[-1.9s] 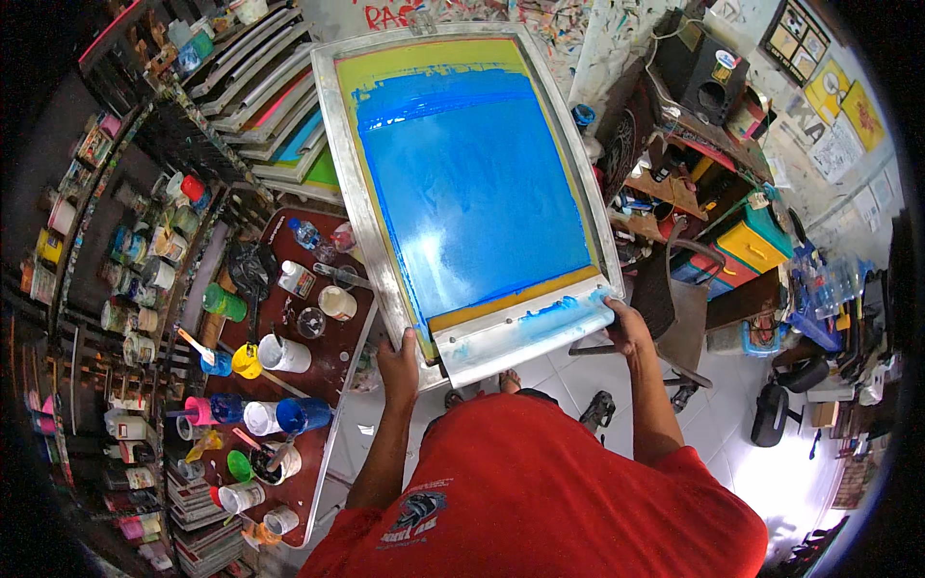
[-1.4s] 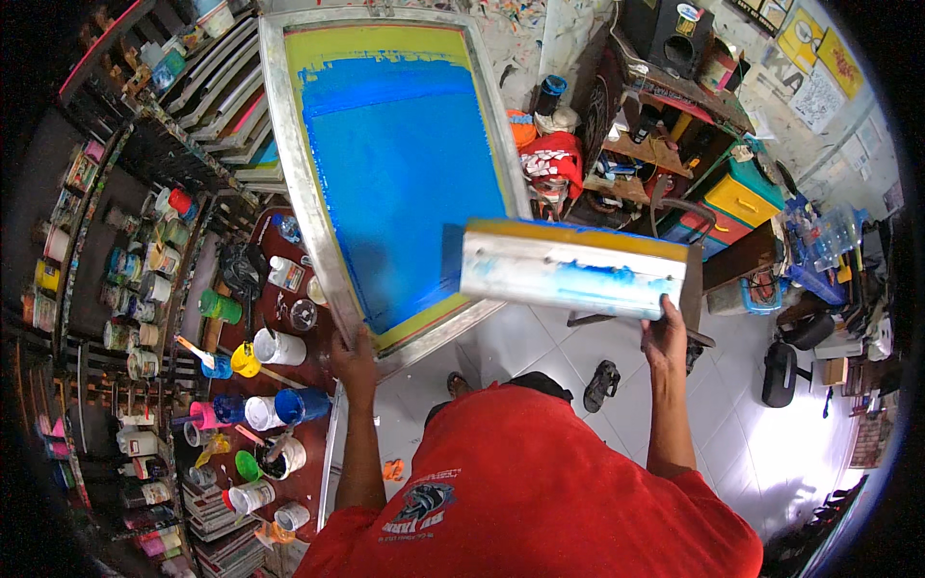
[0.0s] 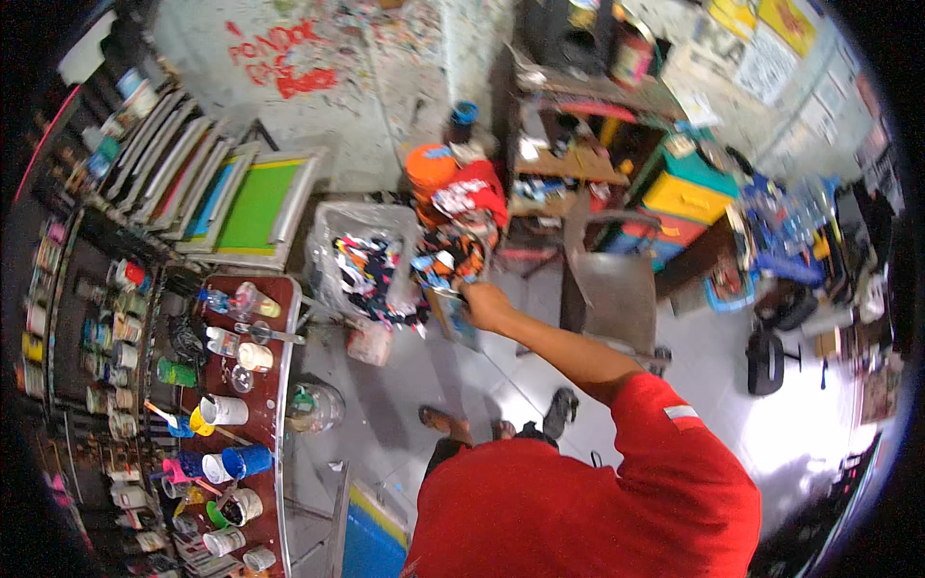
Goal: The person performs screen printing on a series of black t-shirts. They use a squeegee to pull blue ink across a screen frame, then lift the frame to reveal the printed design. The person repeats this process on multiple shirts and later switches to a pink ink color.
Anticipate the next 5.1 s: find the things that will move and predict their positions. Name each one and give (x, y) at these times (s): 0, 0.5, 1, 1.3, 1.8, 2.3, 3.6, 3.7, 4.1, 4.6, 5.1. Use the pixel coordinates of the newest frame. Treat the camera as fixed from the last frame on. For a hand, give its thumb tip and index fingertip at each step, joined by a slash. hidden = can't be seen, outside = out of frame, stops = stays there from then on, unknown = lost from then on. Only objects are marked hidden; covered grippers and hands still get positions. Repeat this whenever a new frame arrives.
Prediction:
screen frame with blue ink: (373, 542) (371, 495) (367, 476) (374, 478) (391, 470) (402, 483) (493, 513) (495, 518) (454, 536) (406, 545) (352, 507)
metal squeegee with blue-inked blade: (451, 308) (359, 92) (358, 5) outside outside outside hidden hidden hidden hidden hidden
left hand: outside (367, 568)/outside (385, 541)/(380, 559) (396, 534)/(397, 557) (419, 528)/(421, 550) (426, 526)/(430, 548) (484, 562)/(496, 575) (484, 571)/outside outside outside (482, 556)/(487, 549)
right hand: (462, 308)/(463, 294) (425, 92)/(430, 70) (426, 18)/(426, 7) outside outside outside (394, 301)/(386, 301) (378, 354)/(370, 356) (427, 504)/(402, 513) (383, 514)/(366, 521) (322, 518)/(307, 514)

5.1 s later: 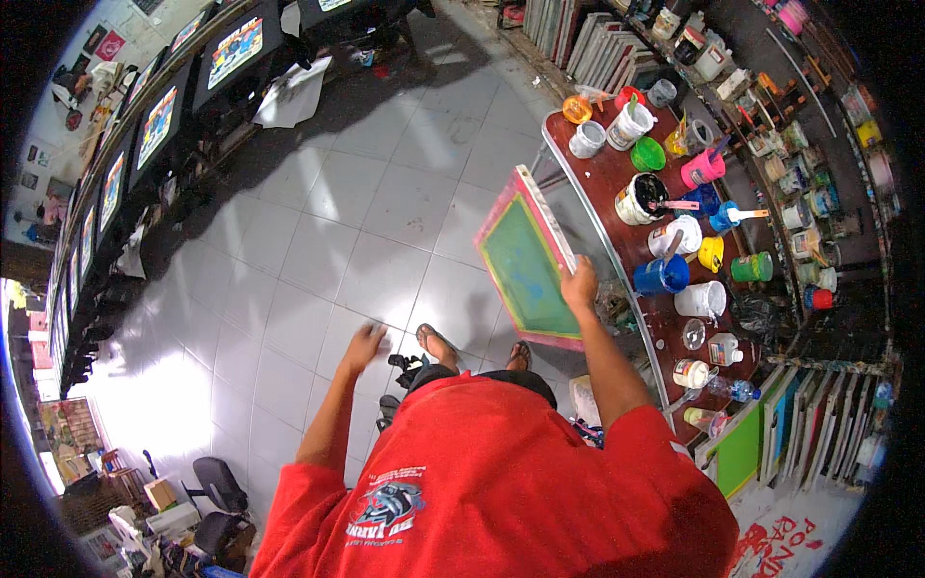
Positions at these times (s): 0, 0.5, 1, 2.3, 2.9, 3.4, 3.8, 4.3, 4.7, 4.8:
screen frame with blue ink: (530, 263) (553, 246) (553, 249) (549, 244) (547, 232) stops
left hand: (384, 326)/(383, 324) (299, 429)/(303, 434) (334, 383)/(332, 386) (352, 375)/(352, 377) (288, 378)/(294, 384) (264, 312)/(270, 319) (234, 263)/(237, 270) (187, 275)/(189, 275) (173, 246)/(175, 247) (174, 251)/(175, 256)
right hand: (561, 266)/(576, 257) (581, 239)/(597, 228) (587, 241)/(602, 231) (566, 231)/(578, 217) (383, 236)/(393, 232) (398, 214)/(407, 207) (312, 134)/(317, 131) (313, 185)/(316, 189) (261, 173)/(262, 175) (261, 172)/(263, 172)

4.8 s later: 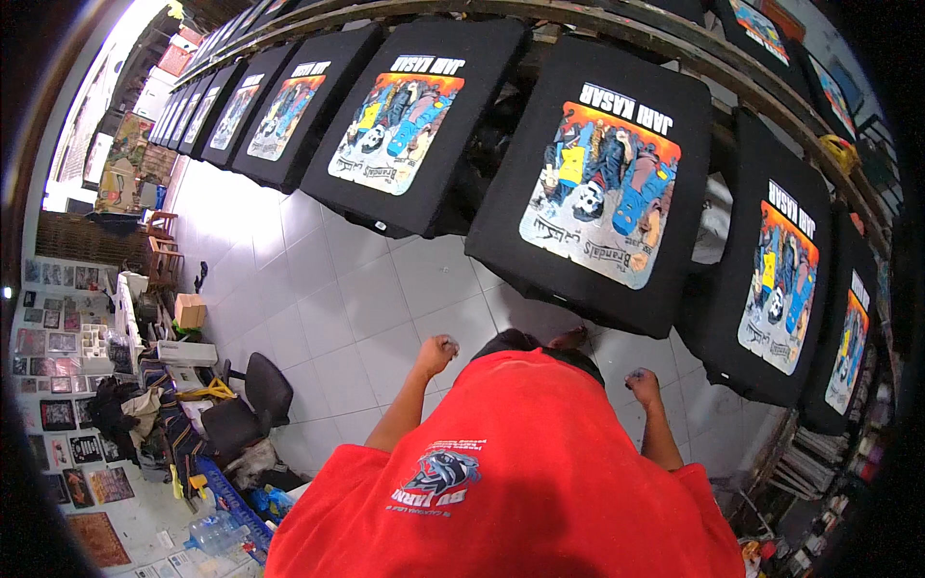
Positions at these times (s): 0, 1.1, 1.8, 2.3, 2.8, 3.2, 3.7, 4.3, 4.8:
left hand: (454, 346)/(452, 350) (392, 288)/(394, 286) (452, 427)/(491, 415) (469, 535)/(502, 546) outside outside outside outside outside
right hand: (629, 378)/(629, 379) (489, 412)/(492, 416) (500, 432)/(493, 405) outside/(486, 568) outside outside outside outside outside

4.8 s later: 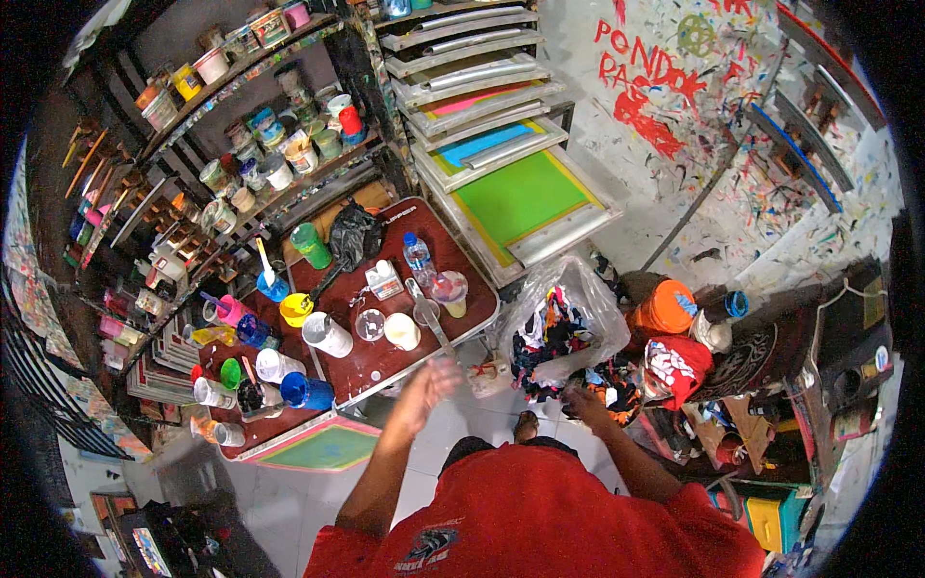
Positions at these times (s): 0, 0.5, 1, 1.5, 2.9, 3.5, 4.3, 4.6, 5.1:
screen frame with pink ink: (470, 104) (470, 104) (470, 104) (460, 118) (498, 126) (522, 140) (537, 187) (544, 222) (514, 302)
left hand: (428, 361)/(452, 360) (364, 203)/(379, 213) (378, 135)/(387, 144) (385, 123)/(391, 131) (431, 166)/(436, 184) (464, 202)/(474, 220) (460, 278)/(467, 293) (455, 330)/(465, 344) (423, 446)/(430, 442)
right hand: (567, 395)/(565, 396) (599, 218)/(592, 228) (561, 91)/(561, 98) (539, 88)/(542, 88) (592, 112)/(595, 124) (633, 144)/(635, 157) (672, 211)/(672, 223) (688, 250)/(686, 264) (677, 356)/(674, 361)

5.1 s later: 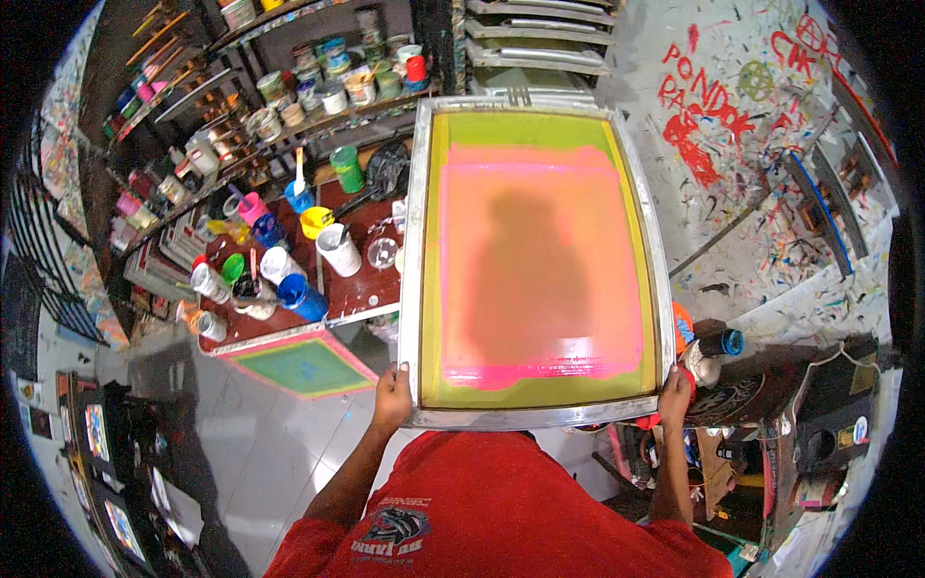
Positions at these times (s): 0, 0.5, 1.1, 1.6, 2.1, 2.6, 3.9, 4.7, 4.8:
screen frame with pink ink: (535, 257) (439, 288) (170, 450) (175, 553) outside outside hidden hidden hidden
left hand: (404, 366)/(413, 367) (319, 437)/(328, 429) outside/(246, 577) outside outside outside unknown
right hand: (672, 368)/(667, 375) (640, 358)/(631, 368) (369, 417)/(372, 411) (211, 464)/(221, 458) (192, 564)/(197, 559) outside outside unknown

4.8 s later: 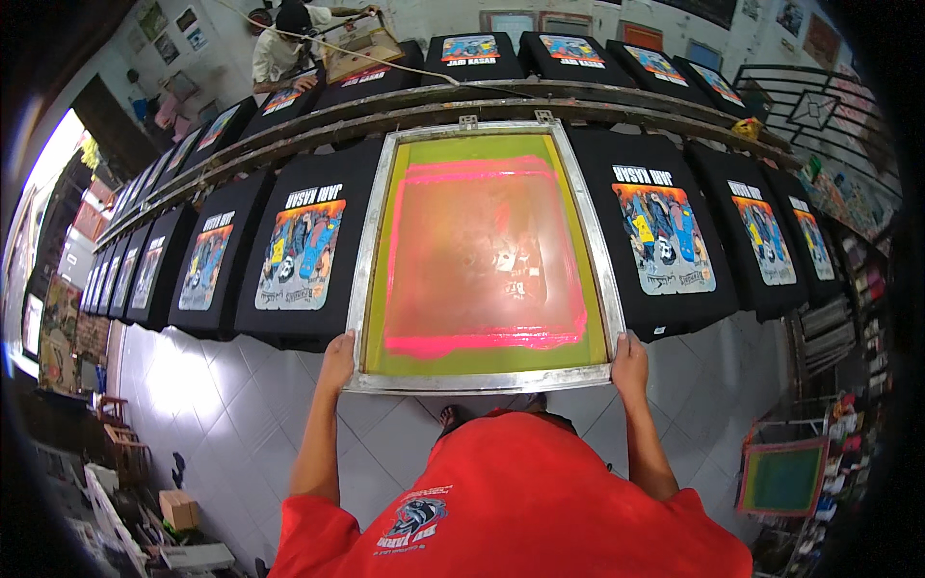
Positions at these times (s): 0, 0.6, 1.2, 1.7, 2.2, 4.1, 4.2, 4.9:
left hand: (350, 331)/(361, 342) (361, 314)/(369, 327) (365, 321)/(369, 332) (366, 320)/(374, 326) (369, 340)/(380, 344) (641, 468)/(644, 460) (653, 467)/(655, 457) (707, 515)/(700, 507)
right hand: (624, 333)/(620, 341) (629, 325)/(625, 330) (620, 332)/(617, 336) (623, 332)/(619, 338) (627, 354)/(618, 353) outside outside outside

